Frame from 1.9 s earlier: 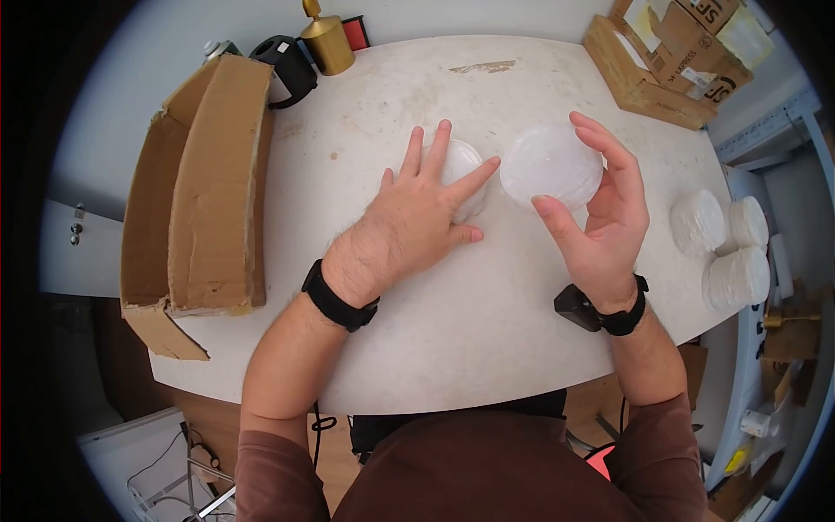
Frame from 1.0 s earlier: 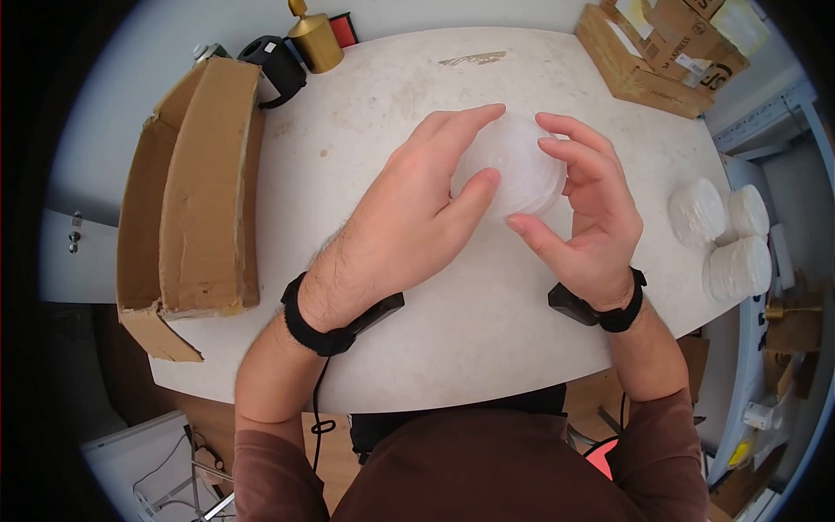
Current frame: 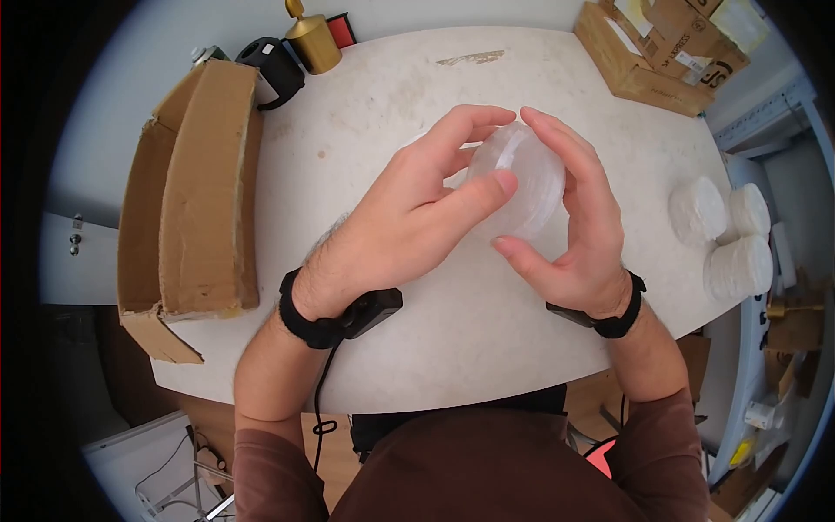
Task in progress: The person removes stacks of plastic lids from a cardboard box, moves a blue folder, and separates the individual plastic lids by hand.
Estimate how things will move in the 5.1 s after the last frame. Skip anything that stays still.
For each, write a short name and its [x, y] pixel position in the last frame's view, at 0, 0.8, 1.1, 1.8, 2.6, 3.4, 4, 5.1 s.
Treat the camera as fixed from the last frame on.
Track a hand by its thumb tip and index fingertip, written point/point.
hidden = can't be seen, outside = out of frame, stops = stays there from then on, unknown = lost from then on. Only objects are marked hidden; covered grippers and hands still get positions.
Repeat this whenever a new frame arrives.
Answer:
stack of clear plastic lids: [524, 183] [547, 159] [546, 158] [540, 158] [512, 180] [540, 161] stops
clear round plastic lid: [493, 167] [442, 168] [444, 162] hidden hidden hidden hidden hidden
left hand: [499, 180]/[513, 121] [446, 190]/[429, 130] [450, 186]/[430, 130] [477, 201]/[475, 140] [512, 219]/[507, 131] [455, 178]/[437, 116] [458, 197]/[454, 129] [462, 193]/[453, 153]
right hand: [496, 234]/[532, 120] [522, 197]/[573, 112] [521, 198]/[573, 112] [518, 197]/[565, 115] [493, 231]/[514, 134] [515, 201]/[563, 114] [511, 205]/[554, 119] [510, 208]/[552, 122]

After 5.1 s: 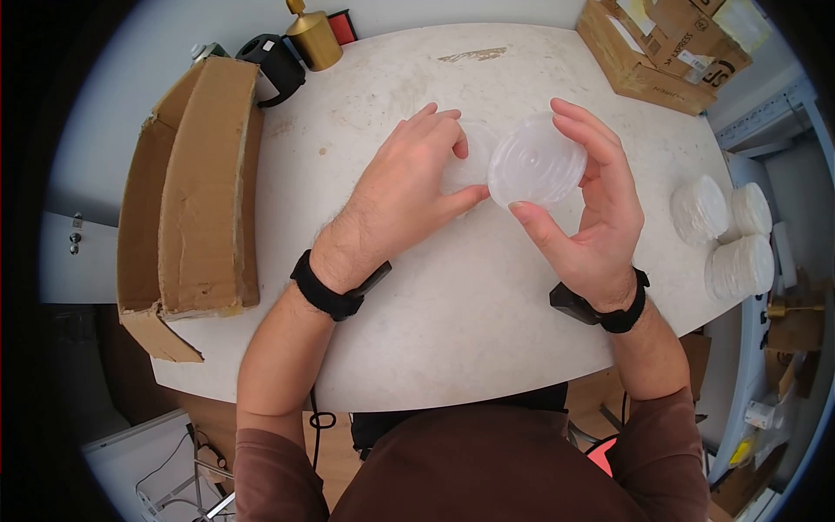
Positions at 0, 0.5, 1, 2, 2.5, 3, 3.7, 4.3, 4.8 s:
stack of clear plastic lids: [538, 162] [541, 162] [541, 162] [538, 161] [536, 161] [536, 163] [531, 161] [507, 181] [509, 178]
left hand: [464, 190]/[455, 150] [457, 189]/[451, 142] [465, 192]/[453, 148] [466, 187]/[469, 140] [468, 197]/[472, 136] [468, 204]/[471, 127] [462, 186]/[463, 116] [528, 229]/[512, 129] [529, 229]/[514, 124]
right hand: [512, 205]/[555, 118] [515, 203]/[560, 119] [516, 201]/[562, 117] [515, 201]/[557, 117] [512, 201]/[553, 117] [513, 203]/[552, 120] [510, 201]/[548, 116] [493, 233]/[503, 141] [488, 233]/[516, 132]

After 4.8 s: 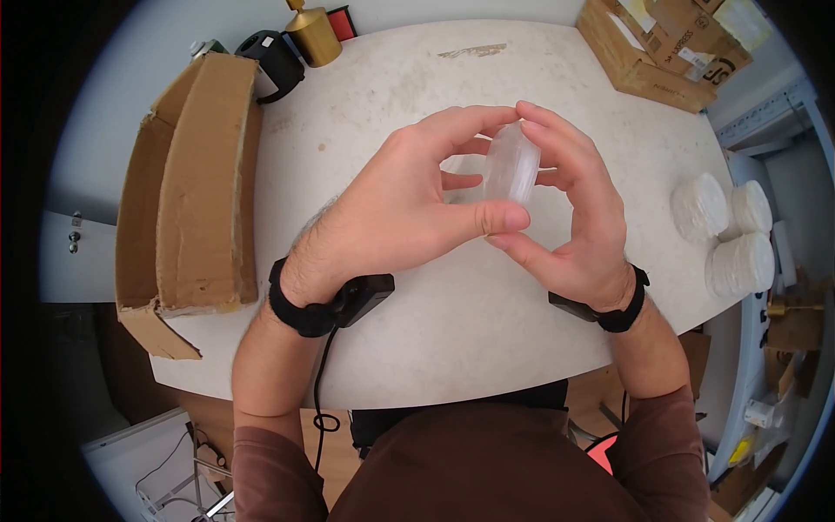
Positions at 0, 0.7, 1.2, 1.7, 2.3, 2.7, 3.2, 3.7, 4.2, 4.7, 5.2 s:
stack of clear plastic lids: [511, 172] [501, 170] [526, 174] [531, 166] [527, 168] [524, 170] [520, 171] [516, 172] [520, 172] [519, 169] [522, 165]
clear round plastic lid: hidden hidden [485, 172] [434, 151] [442, 152] hidden hidden hidden hidden hidden hidden
left hand: [532, 223]/[516, 119] [511, 225]/[509, 125] [501, 227]/[520, 105] [442, 178]/[431, 94] [452, 170]/[449, 117] [456, 168]/[445, 119] [459, 174]/[455, 124] [470, 173]/[465, 113] [483, 198]/[473, 87] [512, 205]/[532, 114] [533, 220]/[526, 112]
right hand: [490, 228]/[519, 125] [490, 235]/[518, 127] [499, 226]/[523, 129] [508, 212]/[542, 118] [510, 213]/[538, 118] [505, 215]/[532, 120] [501, 217]/[526, 125] [499, 217]/[523, 126] [502, 216]/[525, 124] [501, 218]/[523, 126] [493, 227]/[529, 125]

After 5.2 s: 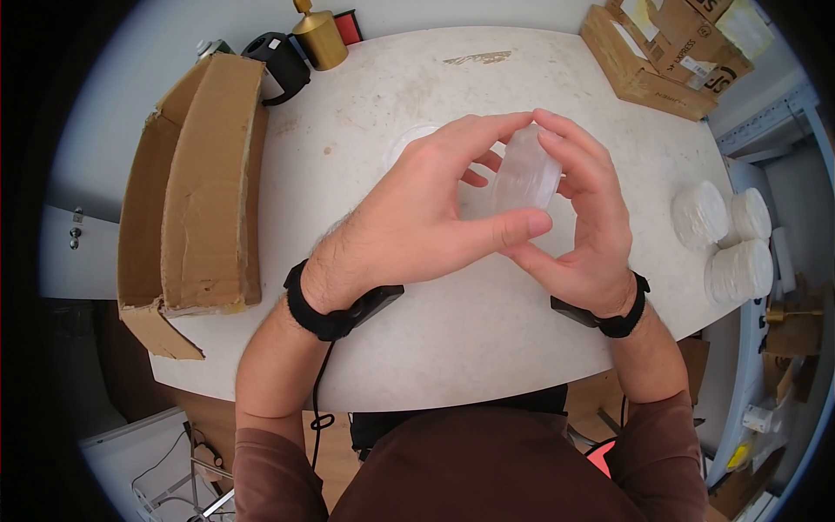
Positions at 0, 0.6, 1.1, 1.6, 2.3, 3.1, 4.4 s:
stack of clear plastic lids: [527, 174] [529, 164] [535, 164] [537, 170] [534, 166] [524, 164] [554, 212]
left hand: [537, 227]/[531, 122] [538, 224]/[519, 107] [545, 245]/[530, 102] [546, 258]/[540, 107] [543, 246]/[533, 104] [527, 225]/[525, 108] [548, 298]/[571, 150]
right hand: [497, 234]/[535, 136] [504, 225]/[549, 127] [505, 223]/[555, 122] [501, 229]/[563, 117] [502, 233]/[558, 118] [504, 225]/[542, 117] [555, 173]/[559, 151]

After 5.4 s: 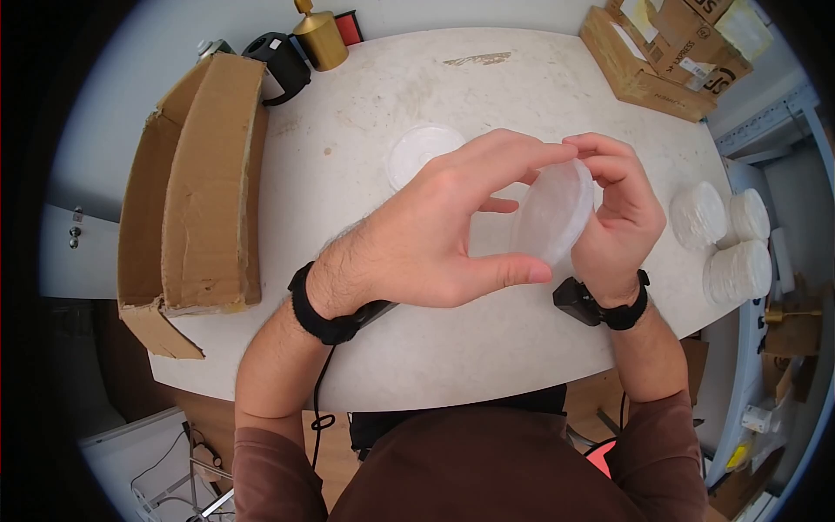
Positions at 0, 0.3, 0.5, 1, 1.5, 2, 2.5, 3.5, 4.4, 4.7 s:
stack of clear plastic lids: [555, 211] [555, 208] [556, 211] [557, 216] [557, 218] [556, 217] [558, 218] [575, 207] [554, 145] [564, 135]
clear round plastic lid: hidden hidden hidden hidden hidden hidden hidden [549, 190] [447, 100] [450, 166]
left hand: [547, 298]/[575, 153] [547, 296]/[575, 150] [547, 302]/[573, 153] [545, 301]/[580, 160] [545, 306]/[576, 162] [542, 307]/[580, 166] [543, 309]/[580, 164] [535, 286]/[552, 127] [476, 145]/[447, 50] [453, 194]/[444, 129]
right hand: [561, 175]/[569, 166] [562, 172]/[569, 157] [564, 168]/[570, 151] [558, 172]/[569, 158] [552, 176]/[568, 169] [551, 178]/[567, 169] [552, 177]/[566, 166] [572, 183]/[583, 169] [561, 176]/[575, 161] [575, 165]/[589, 155]

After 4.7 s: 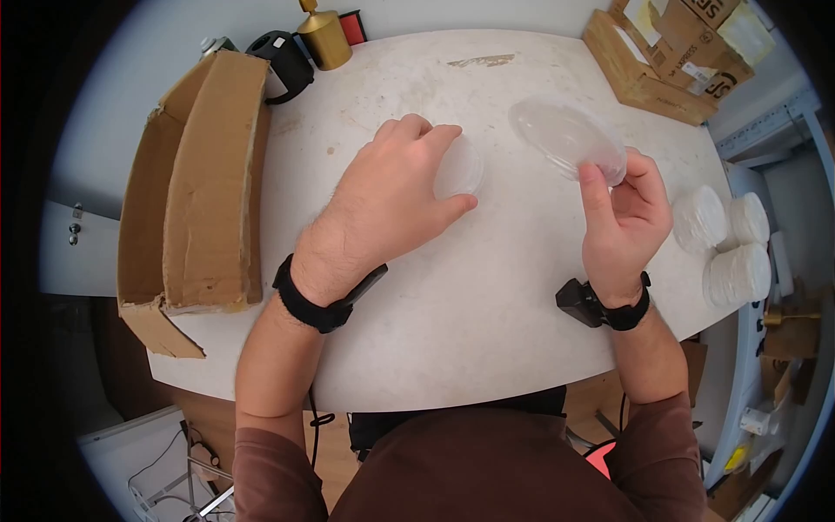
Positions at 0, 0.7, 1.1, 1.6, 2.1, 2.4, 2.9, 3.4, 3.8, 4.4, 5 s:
stack of clear plastic lids: [568, 138] [563, 144] [546, 156] [462, 153] [442, 157] hidden hidden hidden hidden hidden hidden
tall stack of clear plastic lids: [431, 158] [431, 158] [431, 158] [431, 158] [431, 158] [431, 158] [463, 170] [472, 184] hidden [163, 123] [206, 102]
left hand: [457, 196]/[449, 131] [466, 201]/[466, 137] [471, 216]/[475, 105] [428, 152]/[435, 143] [421, 187]/[419, 148] [443, 202]/[429, 156] [456, 214]/[476, 152] [442, 213]/[466, 149] [237, 341]/[216, 57] [184, 152]/[179, 106] [232, 120]/[207, 99]
right hand: [579, 168]/[592, 158] [576, 169]/[589, 161] [568, 179]/[568, 158] [547, 186]/[553, 143] unknown

